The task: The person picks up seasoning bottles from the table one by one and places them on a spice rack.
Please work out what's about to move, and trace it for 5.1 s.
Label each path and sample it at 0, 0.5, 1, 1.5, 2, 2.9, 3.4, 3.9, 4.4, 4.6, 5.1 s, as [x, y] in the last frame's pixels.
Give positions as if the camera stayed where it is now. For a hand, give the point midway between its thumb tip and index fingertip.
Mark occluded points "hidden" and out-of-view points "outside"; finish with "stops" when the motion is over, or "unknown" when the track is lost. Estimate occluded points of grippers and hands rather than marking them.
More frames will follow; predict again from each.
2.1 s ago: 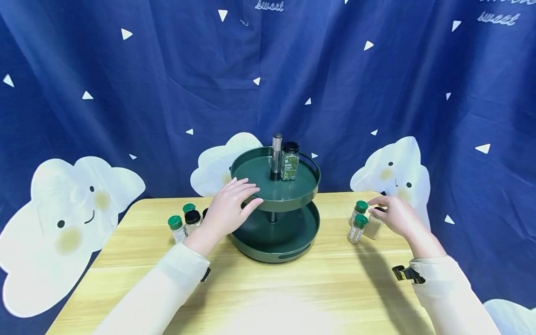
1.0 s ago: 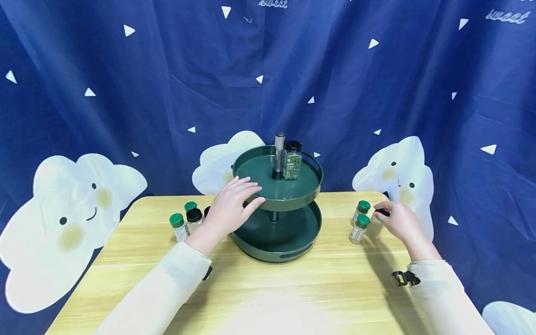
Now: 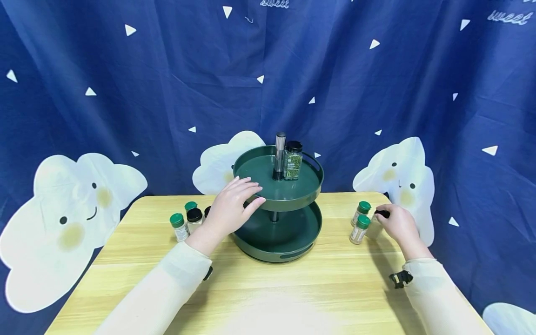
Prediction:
square black-capped jar of tan spice: [376, 225] [376, 225] [376, 224] [376, 225] [376, 225] [377, 226] [380, 224] [383, 219] [383, 213] [382, 209] [378, 198]
right hand: [376, 212] [376, 211] [375, 211] [374, 212] [375, 214] [377, 214] [380, 211] [381, 206] [379, 199] [379, 196] [376, 185]

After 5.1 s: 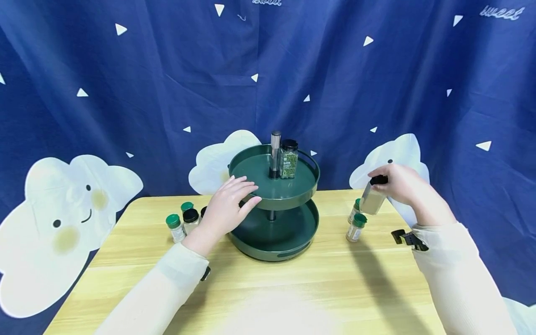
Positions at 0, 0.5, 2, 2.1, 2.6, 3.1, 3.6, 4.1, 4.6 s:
square black-capped jar of tan spice: [374, 195] [368, 187] [352, 163] [350, 162] [342, 160] [333, 158] [326, 157] [319, 156] [313, 160]
right hand: [371, 183] [366, 173] [351, 148] [349, 147] [340, 146] [330, 145] [323, 145] [316, 144] [309, 148]

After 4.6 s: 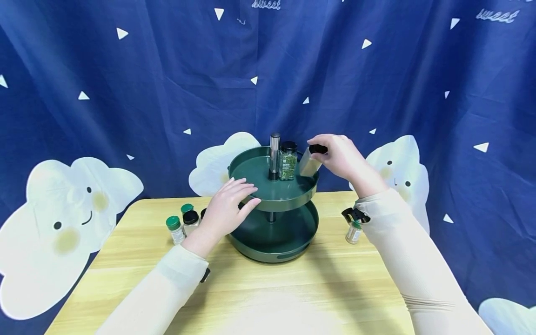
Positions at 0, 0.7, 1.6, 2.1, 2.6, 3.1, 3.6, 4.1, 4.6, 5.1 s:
right hand: [308, 150] [305, 153] [301, 154] [300, 153] [299, 151] [299, 148] stops

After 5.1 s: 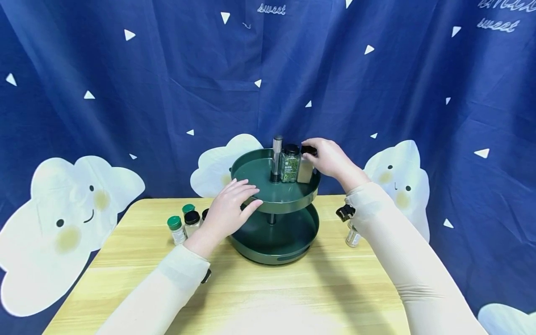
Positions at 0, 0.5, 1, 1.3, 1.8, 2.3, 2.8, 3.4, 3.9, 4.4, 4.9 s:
right hand: [301, 149] [305, 150] [308, 150] [309, 153] [312, 158] [318, 164] [323, 173] [326, 179] [331, 188] [334, 196] [338, 202]

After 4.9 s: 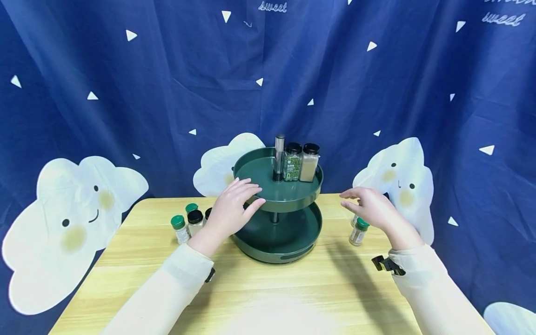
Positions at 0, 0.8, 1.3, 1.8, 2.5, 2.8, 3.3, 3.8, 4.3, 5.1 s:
right hand: [341, 201] [347, 212] [349, 216] [351, 217] [354, 220] stops

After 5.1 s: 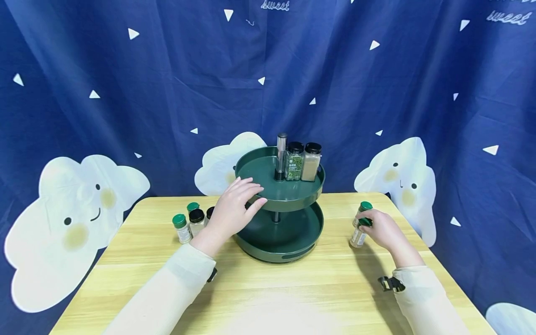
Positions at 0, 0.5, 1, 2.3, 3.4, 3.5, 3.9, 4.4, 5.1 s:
small green-capped seasoning bottle: [361, 233] [360, 231] [360, 227] [356, 214] [352, 202] [352, 201] [349, 194] [345, 186] [337, 180]
right hand: [358, 224] [357, 221] [358, 216] [355, 200] [351, 188] [350, 186] [348, 179] [344, 173] [337, 166]

